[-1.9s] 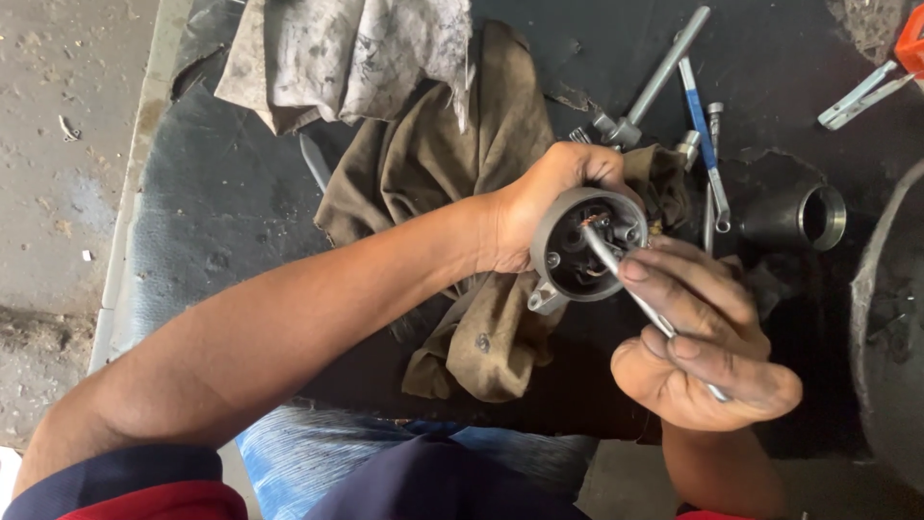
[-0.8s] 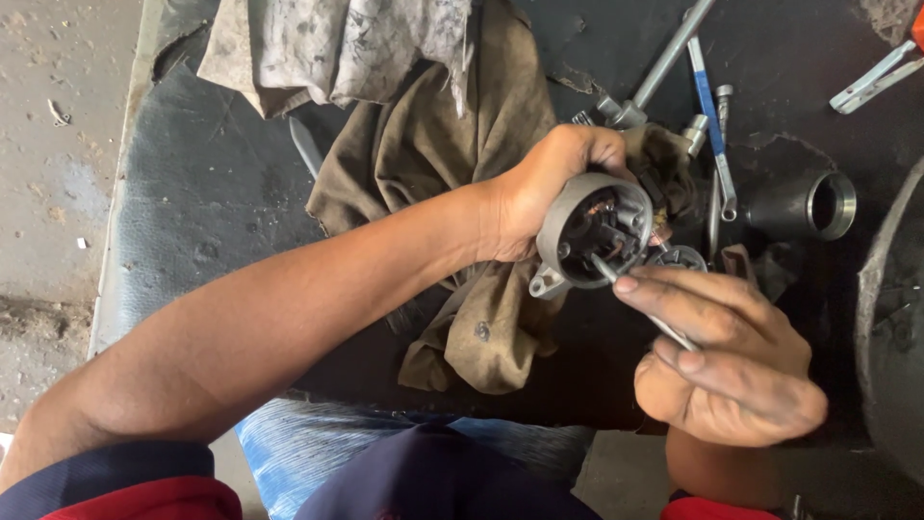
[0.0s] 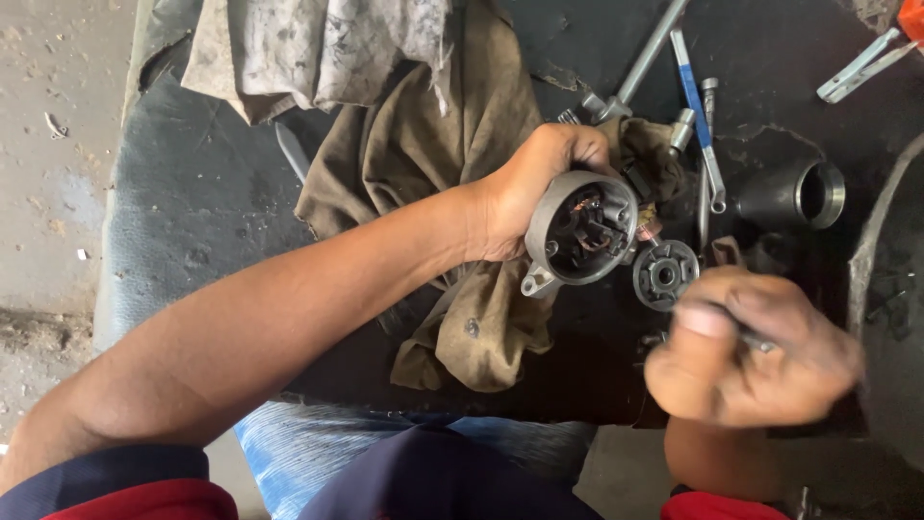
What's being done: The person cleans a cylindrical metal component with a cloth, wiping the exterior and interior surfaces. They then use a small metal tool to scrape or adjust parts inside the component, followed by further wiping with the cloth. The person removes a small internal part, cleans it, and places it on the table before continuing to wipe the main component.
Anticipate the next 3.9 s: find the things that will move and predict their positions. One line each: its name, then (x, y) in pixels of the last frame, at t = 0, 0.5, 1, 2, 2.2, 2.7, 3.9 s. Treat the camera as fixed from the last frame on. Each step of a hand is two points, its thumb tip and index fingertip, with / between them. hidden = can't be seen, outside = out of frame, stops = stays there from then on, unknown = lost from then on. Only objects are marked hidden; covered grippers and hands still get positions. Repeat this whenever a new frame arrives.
round aluminium motor housing: (582, 228) (581, 238) (575, 239) (583, 247) (567, 255) (530, 247) (586, 261)
thin metal rod tool: (733, 326) (688, 297) (685, 293) (680, 285) (663, 307) (666, 333) hidden
left hand: (592, 153)/(604, 186) (591, 163)/(602, 191) (596, 170)/(593, 195) (597, 181)/(595, 205) (599, 182)/(608, 211) (573, 174)/(592, 196) (561, 226)/(630, 229)
right hand: (701, 310)/(748, 283) (598, 265)/(635, 241) (611, 267)/(636, 231) (585, 266)/(646, 264) (595, 254)/(640, 235) (641, 276)/(666, 262) outside

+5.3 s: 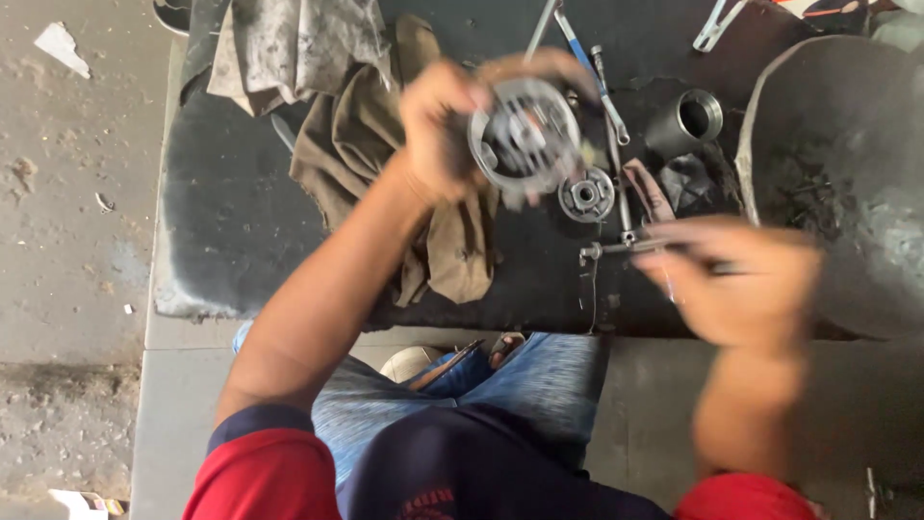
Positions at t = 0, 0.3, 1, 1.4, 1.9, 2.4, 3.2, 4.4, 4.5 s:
round aluminium motor housing: (523, 134) (449, 38) (505, 64) (503, 73) (500, 79) (504, 72) (506, 83) stops
thin metal rod tool: hidden hidden (494, 253) (503, 237) (566, 189) (574, 87) (557, 64) (589, 58) (590, 61)
tiny metal spring: hidden hidden (470, 238) (467, 226) (515, 177) (511, 59) (498, 73) (520, 73) (520, 74)
left hand: (478, 92)/(591, 78) (403, 3)/(488, 4) (459, 20)/(526, 66) (437, 17)/(522, 66) (465, 24)/(529, 54) (480, 16)/(528, 62) (489, 24)/(525, 82) (487, 27)/(529, 69) (486, 28)/(528, 71)
right hand: (648, 251)/(659, 228) (460, 238)/(450, 223) (473, 242)/(468, 227) (471, 227)/(456, 211) (505, 187)/(505, 172) (515, 65)/(516, 47) (513, 75)/(508, 60) (531, 76)/(529, 58) (532, 77)/(528, 59)

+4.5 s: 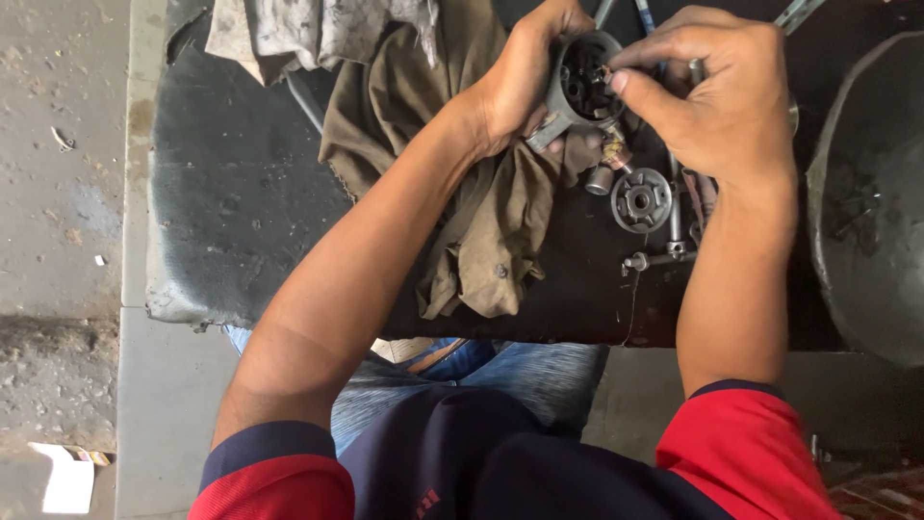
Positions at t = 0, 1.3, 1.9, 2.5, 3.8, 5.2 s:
round aluminium motor housing: (585, 81) (581, 90) (574, 97) (579, 109) (593, 93) (593, 99)
thin metal rod tool: (696, 69) (653, 74) (625, 95) (647, 91) (658, 100) (678, 88)
left hand: (570, 8)/(605, 65) (570, 9)/(608, 69) (565, 31)/(585, 73) (577, 46)/(600, 95) (573, 104)/(618, 53) (598, 90)/(622, 55)
right hand: (618, 77)/(619, 56) (596, 85)/(600, 64) (587, 76)/(590, 77) (583, 95)/(624, 82) (615, 82)/(637, 63) (630, 97)/(632, 68)

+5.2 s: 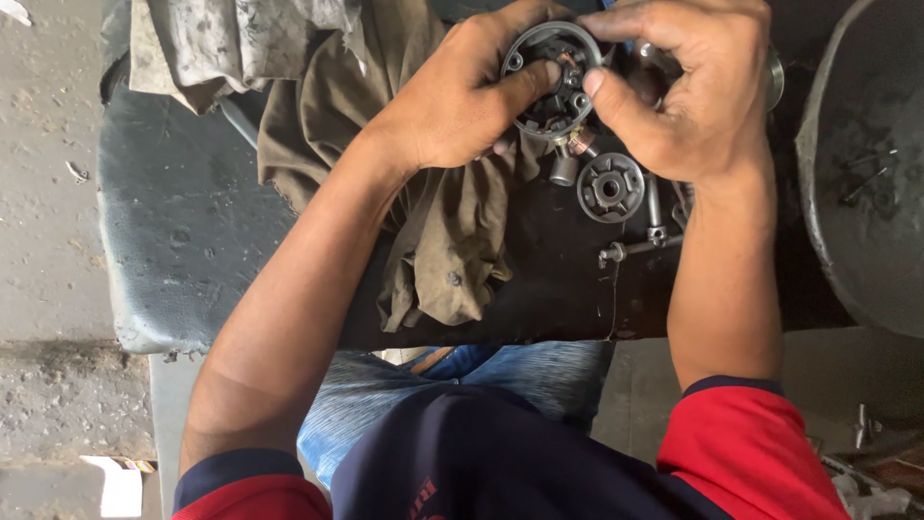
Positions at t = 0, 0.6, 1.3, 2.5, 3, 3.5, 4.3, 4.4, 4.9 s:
round aluminium motor housing: (552, 78) (556, 59) (536, 31) hidden (524, 153) (499, 78) (532, 107) (531, 108) (530, 114)
thin metal rod tool: (650, 52) hidden hidden hidden hidden hidden (656, 28) stops
left hand: (555, 66)/(581, 20) (556, 54)/(575, 2) (536, 22)/outside unknown
right hand: (592, 71)/(594, 34) (577, 46)/outside (563, 15)/(572, 11) (672, 9)/(653, 30) (640, 52)/(634, 70) (611, 13)/(615, 17) (581, 77)/(541, 82) (577, 74)/(539, 77) (585, 85)/(540, 67)

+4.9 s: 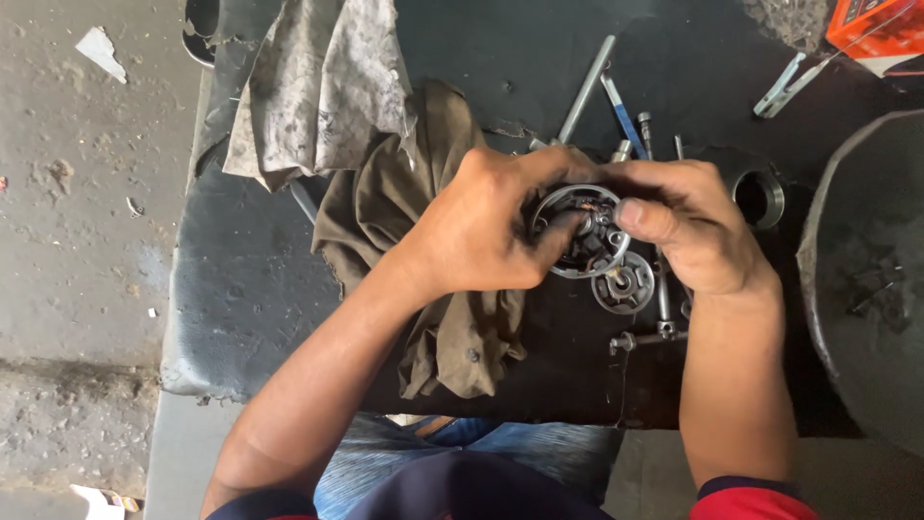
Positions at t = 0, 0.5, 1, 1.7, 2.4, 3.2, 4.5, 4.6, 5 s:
round aluminium motor housing: (580, 231) (585, 229) (585, 229) (586, 230) (577, 228) (556, 171) (433, 110) (394, 103) (369, 97)
olive-brown cloth: (426, 253) (426, 253) (426, 253) (426, 253) (426, 253) (426, 253) (414, 211) (398, 207) (372, 221)
left hand: (569, 222)/(592, 175) (574, 231)/(600, 169) (574, 225)/(595, 166) (567, 224)/(582, 176) (555, 222)/(569, 174) (544, 167)/(544, 111) (430, 124)/(428, 94) (403, 102)/(401, 91) (374, 108)/(382, 104)
right hand: (630, 213)/(587, 187) (640, 210)/(593, 172) (629, 201)/(602, 163) (628, 199)/(629, 176) (618, 194)/(623, 188) (609, 227)/(630, 127) (415, 298)/(411, 274) (394, 253)/(411, 240) (373, 334)/(391, 336)

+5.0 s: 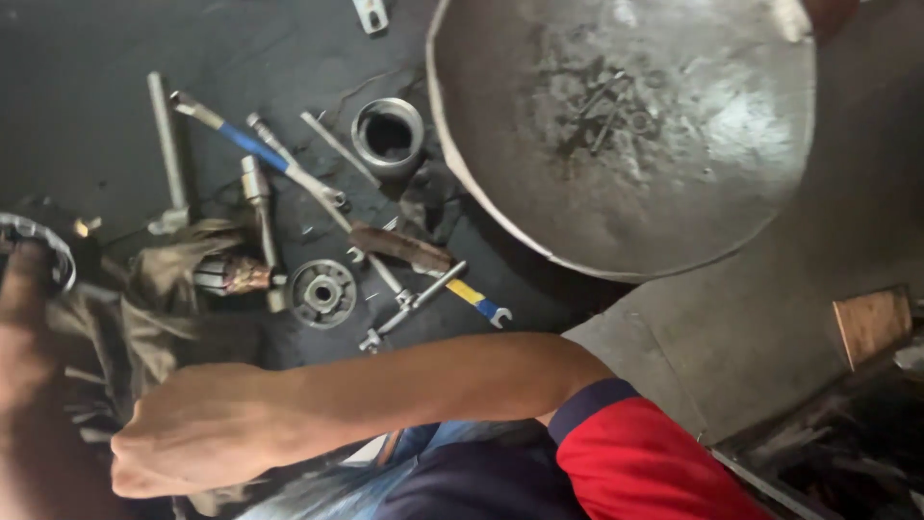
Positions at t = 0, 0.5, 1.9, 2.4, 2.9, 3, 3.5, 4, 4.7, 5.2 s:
round aluminium motor housing: (23, 260) (99, 240) (59, 235) (109, 260) outside outside outside outside (24, 239) (69, 233)
olive-brown cloth: (159, 339) (126, 422) stops
motor armature with copper windings: (227, 274) (227, 274) (227, 274) (227, 274) (227, 274) (227, 274) (189, 242) (112, 167) (81, 117) (68, 143)
left hand: (37, 266)/(52, 250) (96, 238)/(59, 219) (131, 312)/outside (193, 311)/(48, 201) (13, 226)/outside (22, 225)/outside (39, 233)/outside (29, 220)/outside (89, 250)/outside (155, 274)/outside
right hand: (150, 480)/(181, 460) outside/(127, 517) (70, 188)/(59, 144) (91, 226)/(75, 149) (121, 207)/(123, 168) (177, 230)/(176, 196) (210, 279)/(186, 211) (120, 129)/(132, 156) (90, 34)/(100, 102) (74, 72)/(94, 112)

